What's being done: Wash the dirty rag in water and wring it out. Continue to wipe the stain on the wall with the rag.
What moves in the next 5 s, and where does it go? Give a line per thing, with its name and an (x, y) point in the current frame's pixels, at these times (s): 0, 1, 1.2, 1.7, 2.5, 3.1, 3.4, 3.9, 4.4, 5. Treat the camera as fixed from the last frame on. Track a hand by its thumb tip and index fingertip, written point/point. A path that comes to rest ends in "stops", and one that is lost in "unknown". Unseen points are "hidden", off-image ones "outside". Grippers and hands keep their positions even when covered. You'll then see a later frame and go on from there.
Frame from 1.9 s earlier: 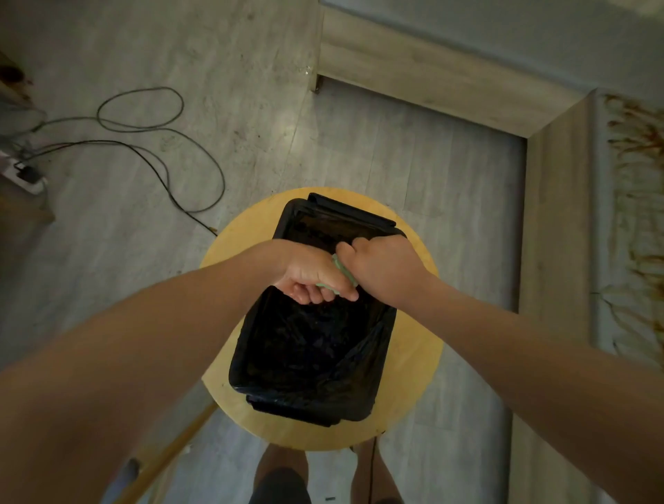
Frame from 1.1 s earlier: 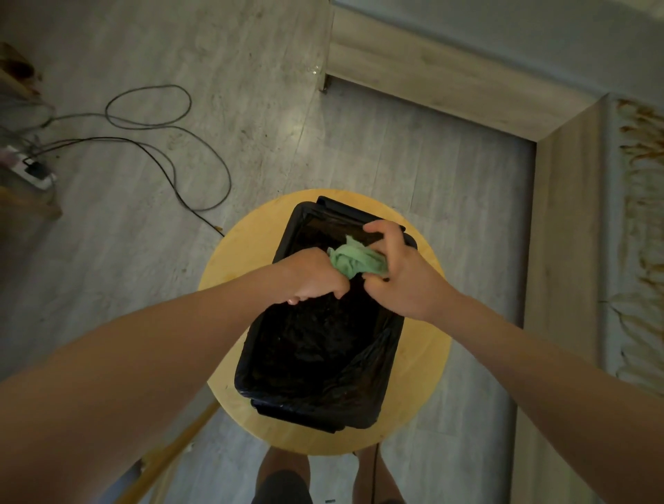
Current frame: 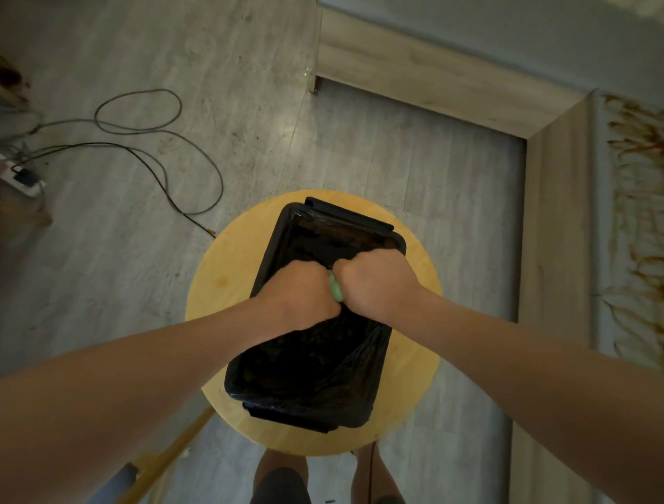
light green rag: (335, 287) (331, 278) (352, 274) outside outside outside outside outside outside outside
left hand: (329, 305)/(319, 305) (305, 284)/(310, 250) (333, 310)/(329, 252) outside outside outside outside outside outside outside
right hand: (360, 292)/(360, 287) (342, 294)/(343, 276) (360, 299)/(351, 252) outside outside outside outside outside outside outside

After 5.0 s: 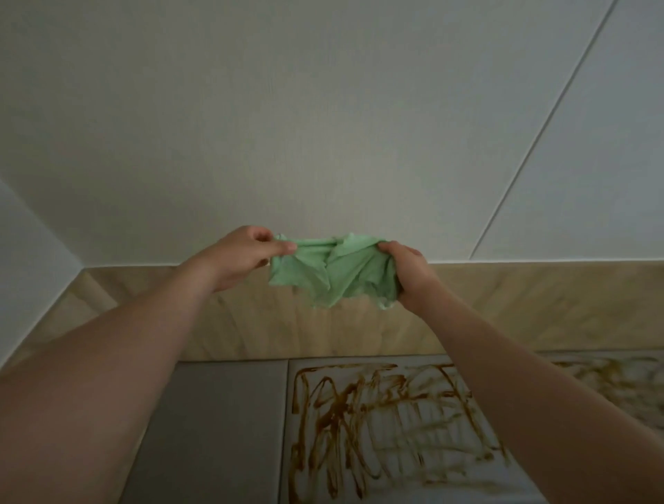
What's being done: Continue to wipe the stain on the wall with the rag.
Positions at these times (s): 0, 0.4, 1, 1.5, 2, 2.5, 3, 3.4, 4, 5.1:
light green rag: (335, 268) (356, 285) (371, 310) (316, 299) (323, 337) (299, 352) (329, 339) (339, 336) (357, 297) (328, 348)
left hand: (302, 246)/(287, 254) (342, 238)/(349, 273) (329, 298)/(337, 303) (280, 300)/(282, 282) (281, 331)/(282, 294) (284, 320)/(278, 293) (288, 324)/(280, 293) (310, 325)/(321, 298) (334, 297)/(337, 263) (338, 292)/(336, 263)
right hand: (378, 248)/(370, 253) (378, 261)/(352, 273) (387, 302)/(376, 302) (321, 292)/(321, 290) (337, 328)/(329, 325) (308, 346)/(304, 342) (337, 340)/(338, 342) (341, 340)/(346, 335) (368, 292)/(364, 293) (358, 334)/(341, 329)

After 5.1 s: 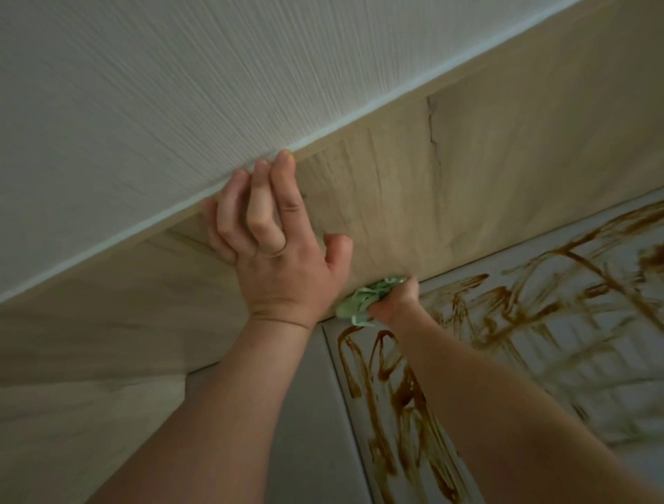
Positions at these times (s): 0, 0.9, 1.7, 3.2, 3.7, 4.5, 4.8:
light green rag: (366, 300) (457, 187) outside (628, 179) (491, 243) (482, 254) (633, 119)
left hand: (322, 224)/(273, 158) (282, 261)/(268, 157) (593, 81)/outside (609, 79)/outside (637, 72)/outside (630, 76)/outside (628, 69)/outside
right hand: (406, 260)/(376, 261) (517, 150)/(464, 162) outside (663, 145)/(638, 155) (524, 234)/(487, 238) (571, 220)/(511, 230) outside

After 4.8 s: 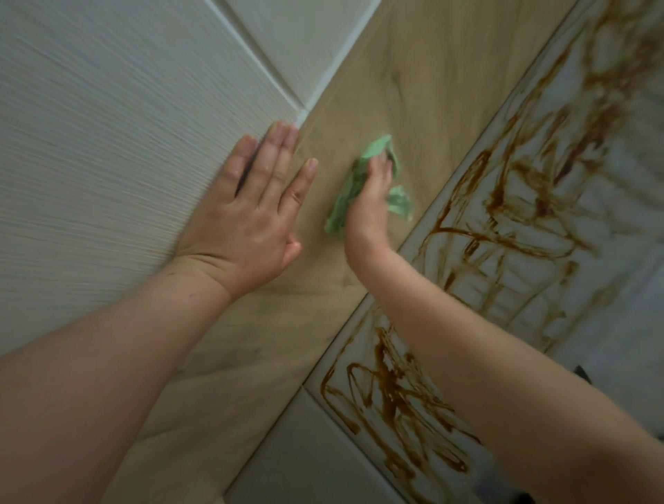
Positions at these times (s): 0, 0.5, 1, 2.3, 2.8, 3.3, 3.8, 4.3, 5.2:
light green rag: (367, 185) (381, 129) (384, 204) (265, 290) (142, 108) hidden hidden (407, 82) (388, 114)
left hand: (301, 221)/(312, 143) (299, 216)/(310, 142) (297, 221)/(306, 149) (192, 289)/(161, 225) outside outside/(132, 162) unknown
right hand: (383, 157)/(381, 151) (363, 121)/(390, 96) (401, 173)/(401, 174) (209, 152)/(153, 260) unknown

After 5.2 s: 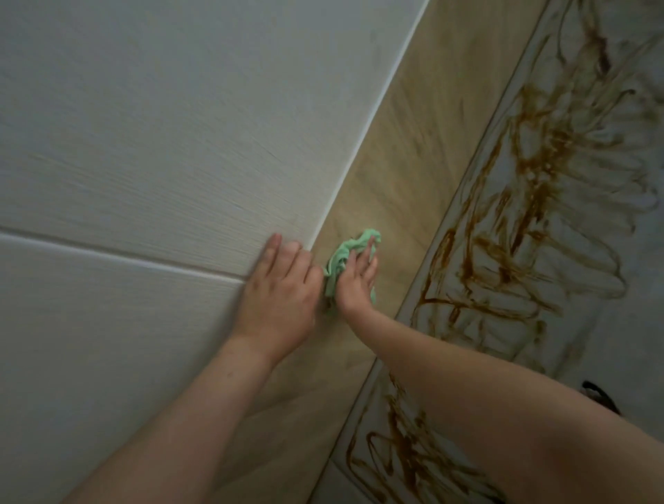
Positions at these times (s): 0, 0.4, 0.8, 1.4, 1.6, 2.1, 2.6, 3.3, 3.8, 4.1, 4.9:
light green rag: (349, 263) (387, 176) (389, 285) (397, 302) (422, 238) (402, 279) (426, 239) (420, 201) (419, 144) (408, 109) (446, 112)
left hand: (303, 288)/(305, 281) (354, 236)/(352, 185) (363, 238)/(365, 186) (364, 238)/(368, 189) (364, 239)/(367, 189) (362, 237)/(367, 190) (359, 236)/(365, 194) (356, 241)/(361, 199) (361, 245)/(362, 196) (374, 228)/(374, 186) (367, 220)/(364, 198)
right hand: (352, 254)/(363, 241) (385, 181)/(399, 158) (405, 254)/(399, 268) (406, 277)/(399, 282) (432, 228)/(428, 237) (416, 252)/(398, 265) (438, 225)/(423, 233) (423, 196)/(432, 193) (418, 137)/(433, 125) (393, 119)/(408, 86) (444, 107)/(452, 109)

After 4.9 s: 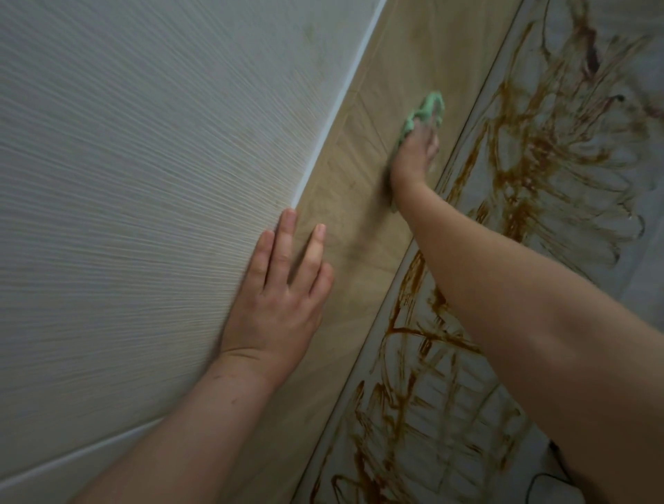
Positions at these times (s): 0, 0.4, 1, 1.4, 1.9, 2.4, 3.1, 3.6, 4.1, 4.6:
light green rag: (419, 125) (393, 158) (362, 223) (403, 141) (422, 184) (392, 273) (420, 178) (416, 207) (440, 123) (436, 147)
left hand: (317, 290)/(311, 258) (316, 291)/(313, 257) (324, 299)/(328, 248) (389, 192)/(402, 141) (384, 142)/(378, 139) (378, 149)/(374, 145) (380, 153)/(372, 147) (379, 156)/(376, 148) (379, 148)/(382, 134) (377, 152)/(378, 137)
right hand: (417, 121)/(427, 119) (395, 155)/(406, 139) (370, 206)/(387, 192) (401, 152)/(405, 140) (427, 176)/(435, 171) (408, 244)/(398, 264) (416, 173)/(429, 156) (423, 194)/(421, 204) (444, 114)/(453, 106) (447, 131)/(454, 130)

